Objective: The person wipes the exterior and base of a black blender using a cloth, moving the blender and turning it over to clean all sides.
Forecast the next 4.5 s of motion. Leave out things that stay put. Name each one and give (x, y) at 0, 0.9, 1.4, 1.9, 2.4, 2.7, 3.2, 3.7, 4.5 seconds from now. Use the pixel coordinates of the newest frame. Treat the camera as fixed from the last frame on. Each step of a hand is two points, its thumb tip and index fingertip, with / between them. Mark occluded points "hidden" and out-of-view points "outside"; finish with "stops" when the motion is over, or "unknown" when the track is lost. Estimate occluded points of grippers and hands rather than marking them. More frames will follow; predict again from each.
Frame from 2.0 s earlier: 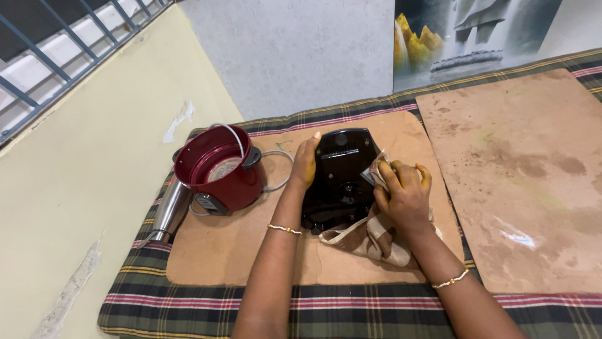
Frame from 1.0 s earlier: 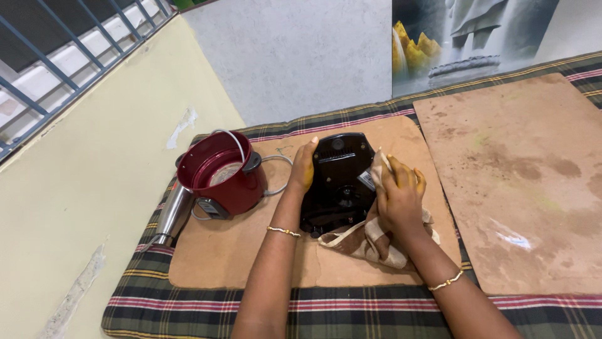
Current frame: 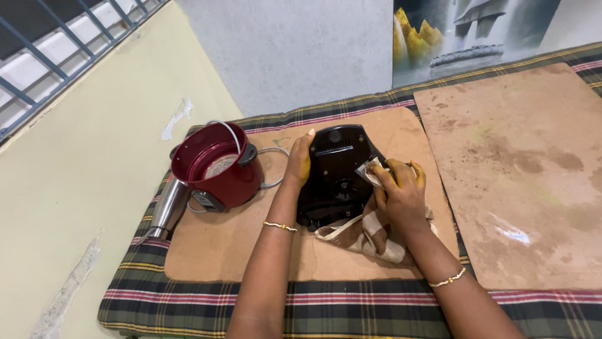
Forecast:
left hand: (309, 134)/(316, 137) (311, 134)/(324, 146) (312, 137)/(324, 147) (312, 136)/(323, 147) (310, 136)/(319, 139) (310, 135)/(321, 141) (316, 135)/(327, 143) (314, 134)/(325, 144) (316, 137)/(325, 149)
right hand: (378, 186)/(375, 165) (378, 189)/(377, 167) (375, 191)/(376, 164) (374, 190)/(375, 165) (375, 184)/(382, 156) (365, 190)/(365, 167) (357, 177)/(357, 148) (356, 178)/(355, 149) (370, 160)/(371, 133)

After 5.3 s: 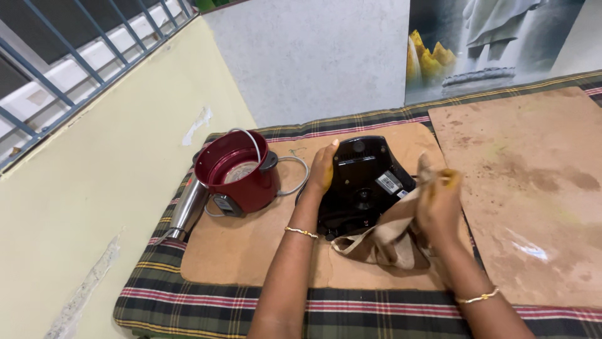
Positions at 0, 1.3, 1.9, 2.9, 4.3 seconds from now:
black blender base: (362, 187) (361, 186) (361, 186) (363, 186) (370, 178)
brown and cream checked cloth: (393, 234) (394, 239) (397, 240) (394, 241) (410, 249)
left hand: (334, 142)/(342, 151) (331, 142)/(339, 153) (329, 141)/(333, 157) (331, 142)/(339, 157) (358, 183)/(325, 150)
right hand: (429, 179)/(434, 166) (382, 191)/(388, 172) (374, 197)/(385, 177) (382, 195)/(390, 168) (379, 223)/(385, 225)

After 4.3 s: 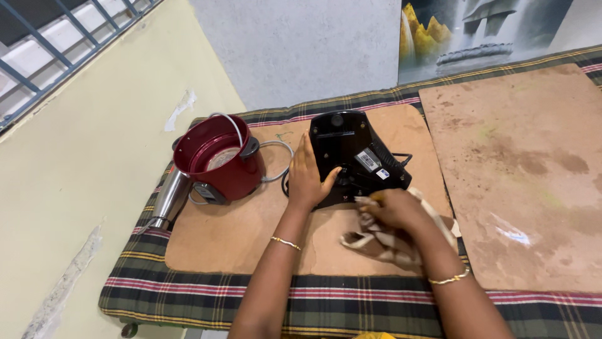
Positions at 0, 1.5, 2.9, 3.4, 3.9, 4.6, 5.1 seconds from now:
brown and cream checked cloth: (393, 234) (335, 212) (322, 216) stops
left hand: (340, 168)/(304, 133) (270, 179)/(260, 170) (314, 169)/(298, 156) (318, 170)/(311, 155) (315, 174)/(306, 158) (317, 169)/(305, 151) (318, 178)/(310, 159)
right hand: (362, 207)/(369, 210) (364, 147)/(361, 137) (369, 170)/(388, 140) stops

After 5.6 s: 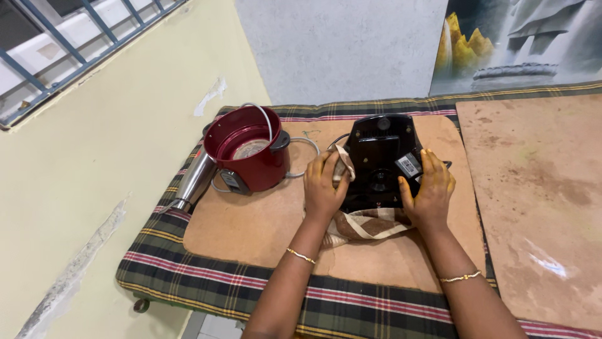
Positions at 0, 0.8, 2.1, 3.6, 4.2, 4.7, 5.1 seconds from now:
left hand: (346, 176)/(337, 152) (348, 175)/(347, 158) (344, 178)/(339, 156) (346, 185)/(339, 162) (347, 180)/(340, 157) (347, 178)/(335, 153) (342, 193)/(342, 171)

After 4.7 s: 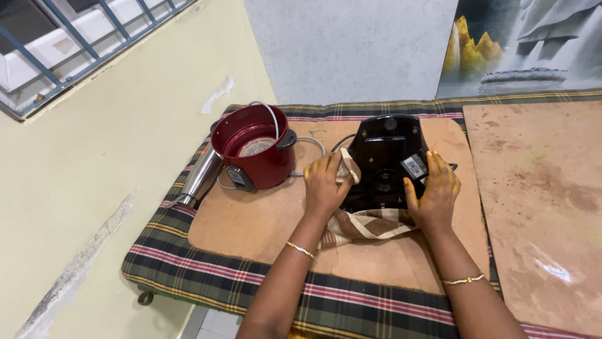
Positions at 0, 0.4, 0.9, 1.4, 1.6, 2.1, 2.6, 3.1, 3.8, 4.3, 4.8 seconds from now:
left hand: (351, 177)/(340, 151) (346, 192)/(347, 169) (350, 180)/(343, 156) (350, 177)/(343, 154) (352, 179)/(340, 153) (346, 190)/(348, 174) (349, 184)/(342, 160) (348, 180)/(346, 162) (347, 180)/(335, 157) (347, 189)/(342, 161) (338, 194)/(340, 173)
right hand: (406, 179)/(430, 152) (405, 179)/(430, 153) (405, 179)/(430, 152) (405, 179)/(430, 153) (405, 180)/(429, 153) (404, 179)/(430, 153) (405, 179)/(430, 153) (404, 180)/(430, 153) (405, 180)/(431, 152) (406, 179)/(430, 152) (396, 185)/(410, 161)

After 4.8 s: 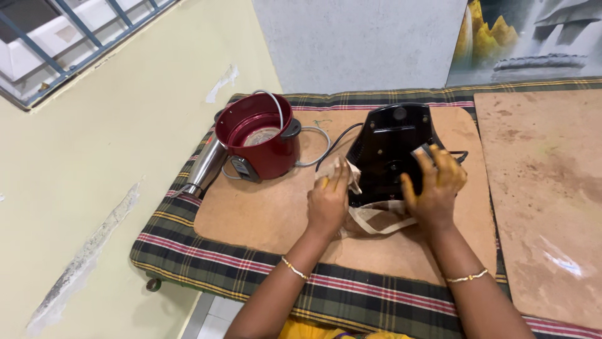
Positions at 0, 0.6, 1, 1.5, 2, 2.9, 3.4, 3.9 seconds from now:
brown and cream checked cloth: (361, 211) (438, 200) (414, 221) (404, 231) (403, 241) (409, 253) (403, 244) (402, 240)
left hand: (342, 186)/(344, 165) (395, 175)/(392, 146) (392, 157)/(359, 123) (373, 160)/(355, 122) (356, 163)/(353, 146) (331, 171)/(344, 166) (331, 181)/(341, 166) (329, 179)/(345, 167)
right hand: (402, 177)/(417, 153) (535, 160)/(525, 156) (428, 170)/(444, 141) (374, 198)/(376, 167) (381, 210)/(379, 203) (396, 211)/(395, 197) (370, 202)/(364, 188) (359, 214)/(346, 200)

